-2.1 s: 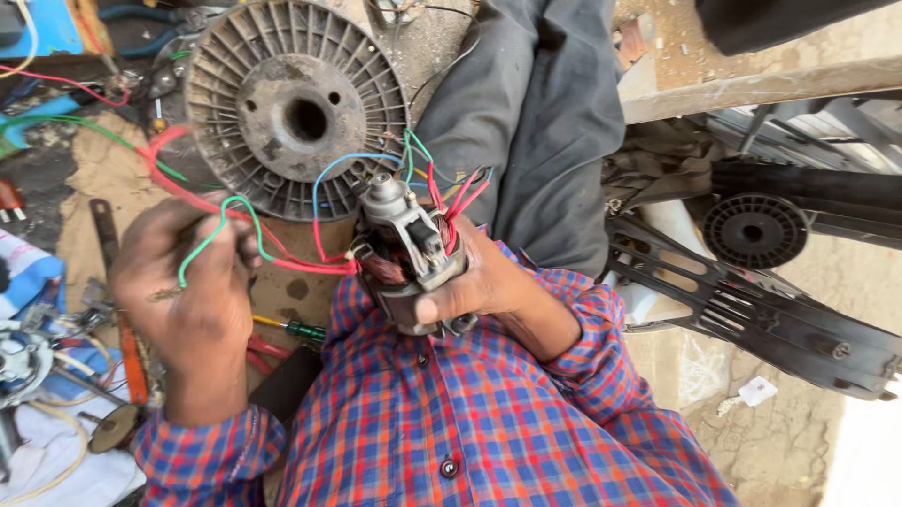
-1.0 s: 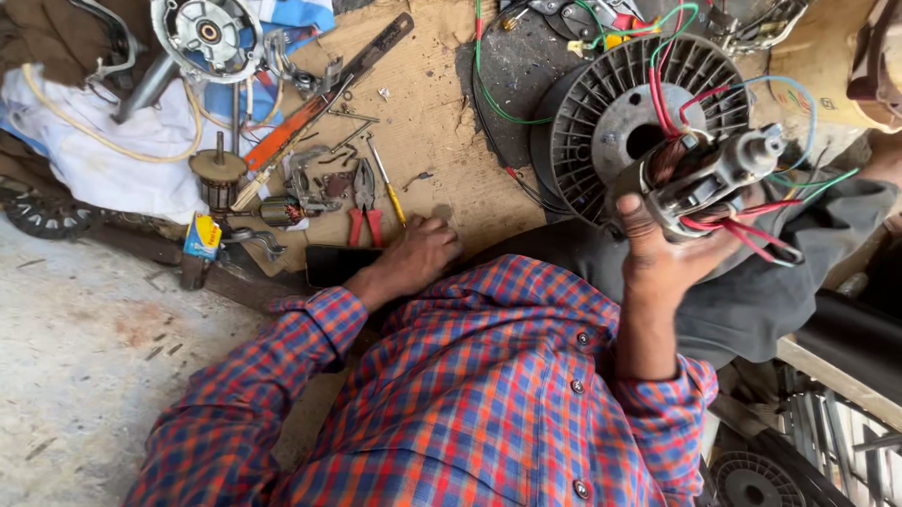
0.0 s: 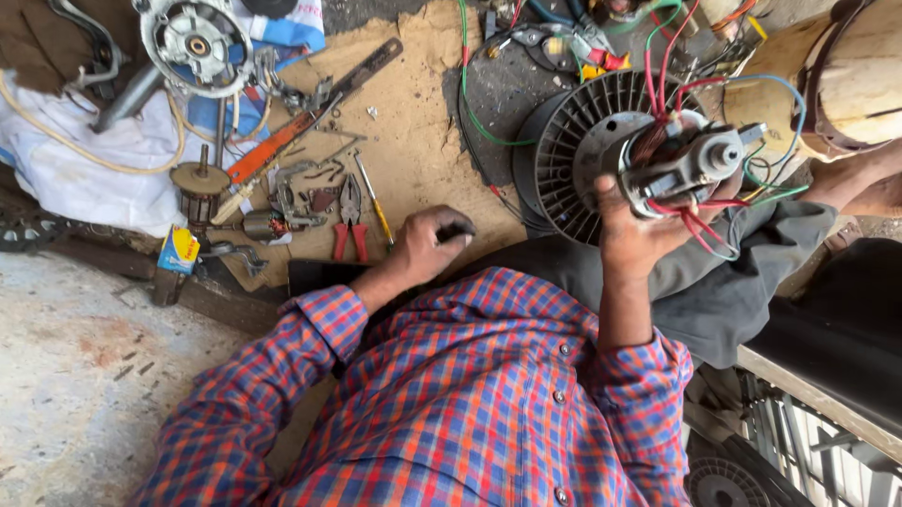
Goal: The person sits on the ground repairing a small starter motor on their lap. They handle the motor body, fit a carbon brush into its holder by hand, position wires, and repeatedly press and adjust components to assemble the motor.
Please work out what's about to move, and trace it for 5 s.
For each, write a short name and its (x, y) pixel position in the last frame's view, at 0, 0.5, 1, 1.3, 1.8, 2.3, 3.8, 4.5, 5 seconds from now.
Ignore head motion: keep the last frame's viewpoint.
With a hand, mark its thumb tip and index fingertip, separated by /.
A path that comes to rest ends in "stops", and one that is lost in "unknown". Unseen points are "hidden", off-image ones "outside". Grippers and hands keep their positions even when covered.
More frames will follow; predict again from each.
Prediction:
small electric motor with coloured wires: (679, 169) (693, 183) (746, 217) (746, 217) (746, 217) (746, 217) (684, 225) (659, 209) (678, 174)
carbon brush with coil spring: hidden hidden hidden hidden hidden hidden (694, 264) (693, 231) hidden
worn carbon brush with spring: (451, 232) (469, 240) (496, 291) (459, 249) (417, 201) (420, 184) stops
left hand: (466, 237)/(467, 228) (488, 249)/(486, 233) (575, 309)/(608, 291) (564, 315)/(605, 297) (446, 252)/(454, 241) (440, 302)/(441, 299) (682, 267)/(687, 258) (688, 232)/(687, 221) (567, 162)/(567, 155)
right hand: (596, 186)/(725, 159) (597, 201)/(726, 167) (576, 311)/(566, 298) (575, 302)/(566, 299) (580, 298)/(586, 281) (602, 313)/(609, 296) (692, 279)/(815, 236) (695, 247)/(808, 222) (764, 288)/outside

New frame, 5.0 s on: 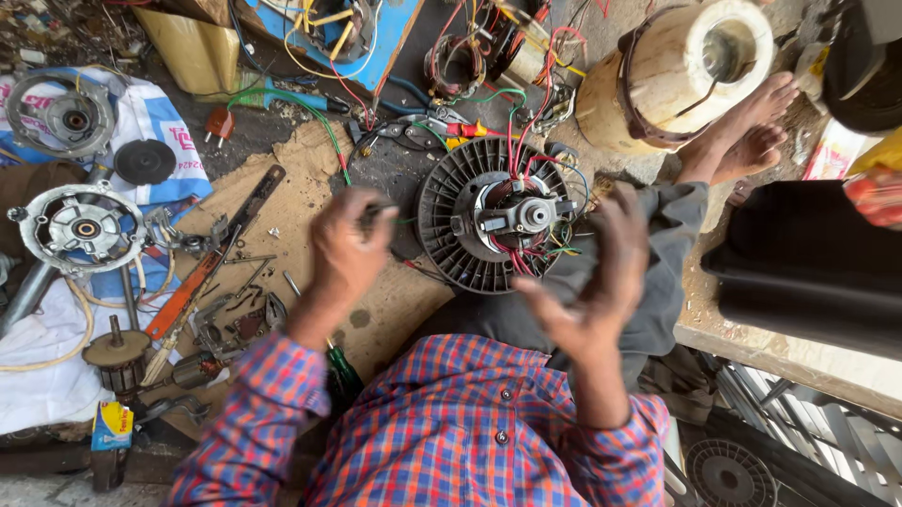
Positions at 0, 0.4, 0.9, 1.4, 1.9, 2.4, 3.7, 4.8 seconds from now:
carbon brush with coil spring: hidden hidden hidden hidden hidden hidden (680, 189) (564, 203)
metal motor end bracket: hidden hidden hidden outside outside outside (714, 179) (738, 215)
left hand: (391, 218)/(386, 213) (405, 152)/(401, 141) outside (797, 28)/(813, 19) (819, 43)/(833, 42) outside (724, 190)/(742, 164) (605, 198)/(605, 187)
right hand: (525, 272)/(610, 206) (645, 242)/(683, 216) (688, 259)/(708, 247) (700, 241)/(723, 224) (706, 249)/(723, 236) (784, 164)/(772, 122) (804, 161)/(774, 140) (745, 193)/(764, 173)

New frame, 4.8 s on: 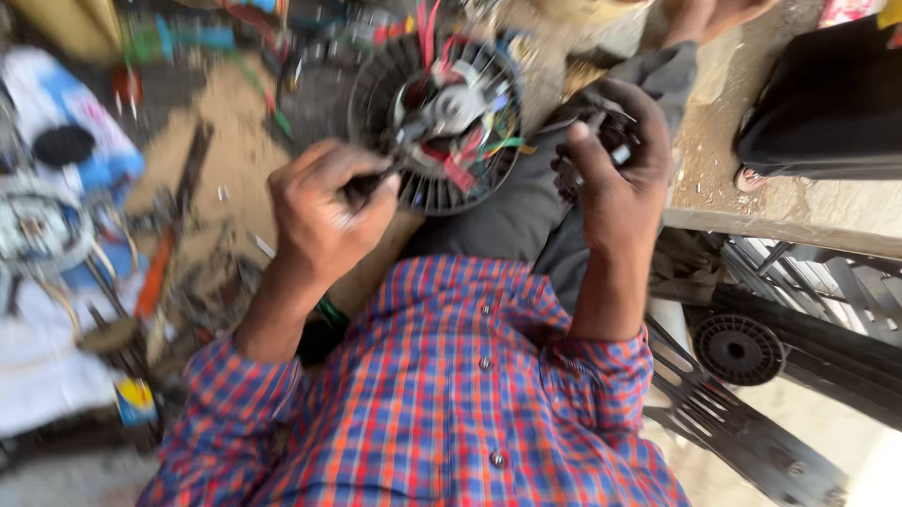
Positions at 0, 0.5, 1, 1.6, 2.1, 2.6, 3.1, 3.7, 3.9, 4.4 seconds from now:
small electric motor with coloured wires: (445, 110) (445, 110) (445, 110) (445, 110) (445, 110) (445, 110) (445, 110) (445, 110) (478, 84) (461, 78)
carbon brush with coil spring: (386, 172) (417, 126) (430, 117) (428, 117) (421, 120) (399, 118) (399, 118) (421, 97) (428, 92) (418, 75)
metal motor end bracket: (595, 148) (573, 87) (566, 60) (570, 63) (581, 64) (375, 269) (327, 209) (327, 203) (327, 200) (328, 194)
left hand: (392, 171)/(382, 159) (403, 139)/(390, 130) (419, 130)/(404, 105) (414, 121)/(406, 112) (419, 129)/(401, 86) (401, 290)/(377, 224) (349, 223)/(328, 177) (412, 102)/(405, 75) (417, 93)/(414, 67) (488, 103)/outside
right hand: (583, 121)/(611, 85) (544, 77)/(570, 38) (503, 75)/(559, 10) (500, 77)/(555, 18) (529, 60)/(583, 2) (383, 260)/(379, 195) (443, 181)/(518, 109) (502, 152)/(593, 28) (481, 113)/(474, 26) (466, 60)/outside

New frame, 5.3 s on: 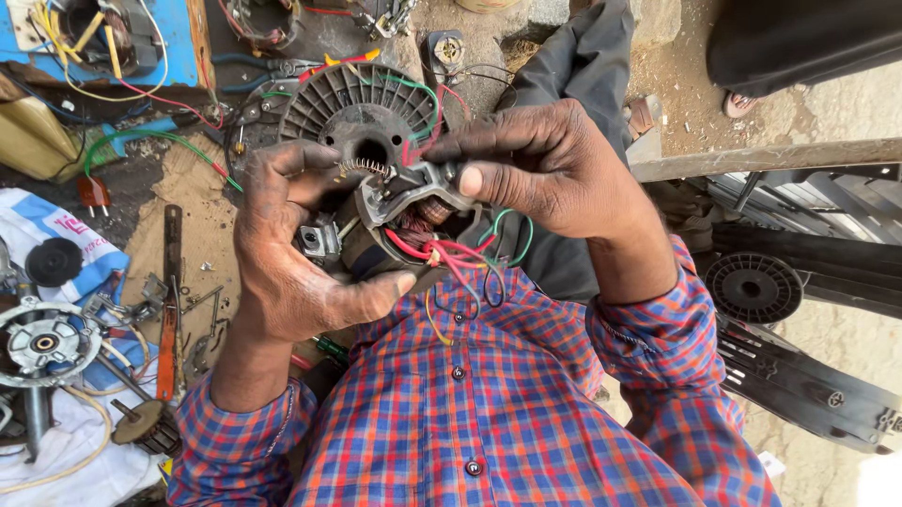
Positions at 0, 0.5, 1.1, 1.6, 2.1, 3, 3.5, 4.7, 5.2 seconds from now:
small electric motor with coloured wires: (395, 223) (479, 256) (483, 288) (493, 290) (492, 286) (495, 283) (493, 281) (501, 277) (503, 281)
carbon brush with coil spring: (366, 166) (488, 215) (497, 250) (503, 247) (500, 237) (517, 242) (512, 240) (512, 230) (515, 232)
left hand: (405, 278)/(327, 164) (491, 301)/(451, 203) (485, 251)/(481, 227) (508, 233)/(501, 219) (502, 231)/(503, 214) (519, 237)/(520, 223) (516, 231)/(510, 222) (519, 220)/(519, 199) (524, 224)/(552, 202)
right hand: (463, 183)/(440, 155) (520, 216)/(490, 199) (513, 247)/(501, 239) (512, 241)/(502, 233) (512, 238)/(506, 230) (521, 241)/(518, 234) (522, 237)/(520, 226) (522, 226)/(520, 221) (529, 227)/(527, 225)

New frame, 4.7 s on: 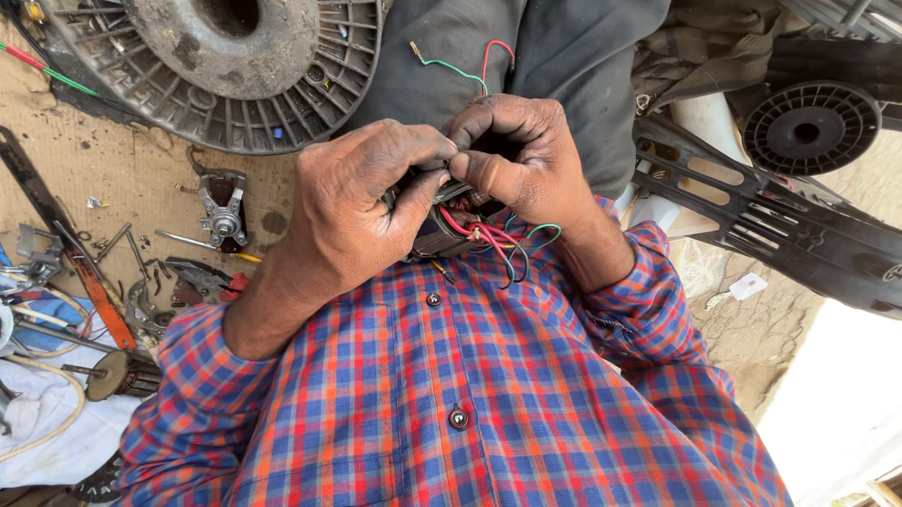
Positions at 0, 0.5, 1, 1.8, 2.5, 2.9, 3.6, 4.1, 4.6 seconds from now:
small electric motor with coloured wires: (448, 214) (453, 220) (445, 209) (447, 195) (446, 187) (456, 197) (463, 197) (469, 196) (477, 192)
carbon brush with coil spring: (451, 165) (456, 165) (460, 165) (462, 137) (466, 134) (493, 160) (492, 156) (490, 160) (484, 160)
left hand: (450, 166)/(442, 147) (455, 173)/(483, 152) (456, 168)/(456, 148) (440, 154)/(463, 142) (470, 136)/(480, 121) (480, 155)/(496, 139) (483, 148)/(497, 135) (477, 158)/(497, 143) (485, 161)/(501, 102)
right hand: (459, 163)/(458, 155) (465, 171)/(467, 160) (460, 170)/(460, 159) (468, 117)/(465, 148) (480, 116)/(475, 135) (504, 163)/(491, 158) (493, 157)/(498, 153) stops

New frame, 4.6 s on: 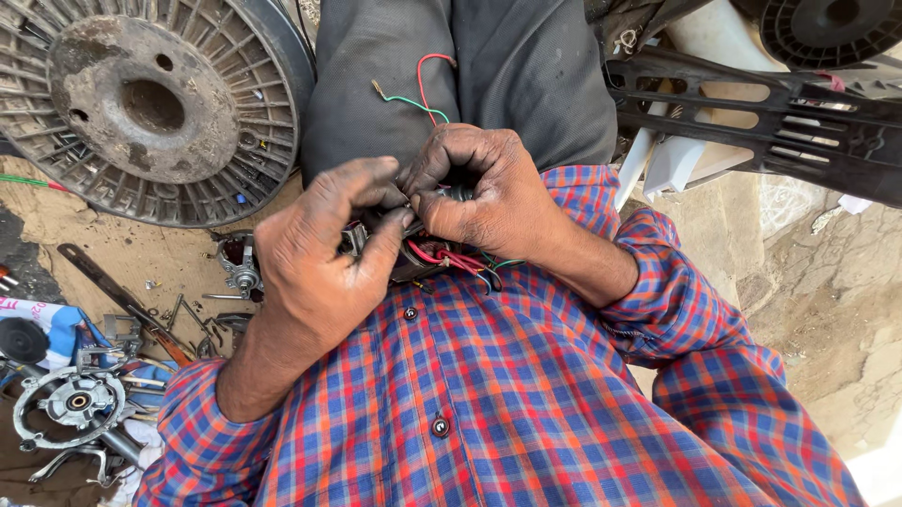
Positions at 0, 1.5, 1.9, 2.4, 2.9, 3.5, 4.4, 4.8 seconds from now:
small electric motor with coloured wires: (411, 239) (431, 204) (454, 198) (445, 198) (455, 192) (435, 210) (426, 208) (421, 185)
carbon brush with coil spring: (410, 207) hidden (452, 177) hidden hidden hidden (440, 177) (426, 145)
left hand: (405, 212)/(387, 162) (444, 178)/(458, 127) (435, 187)/(429, 133) (433, 173)/(434, 133) (441, 165)/(445, 132) (453, 172)/(432, 155) (438, 179)/(430, 146) (420, 151)/(414, 129)
right hand: (416, 204)/(424, 199) (449, 208)/(437, 187) (457, 198)/(452, 160) (442, 194)/(440, 165) (447, 192)/(450, 173) (449, 170)/(438, 165) (450, 170)/(441, 168) (452, 146)/(432, 141)

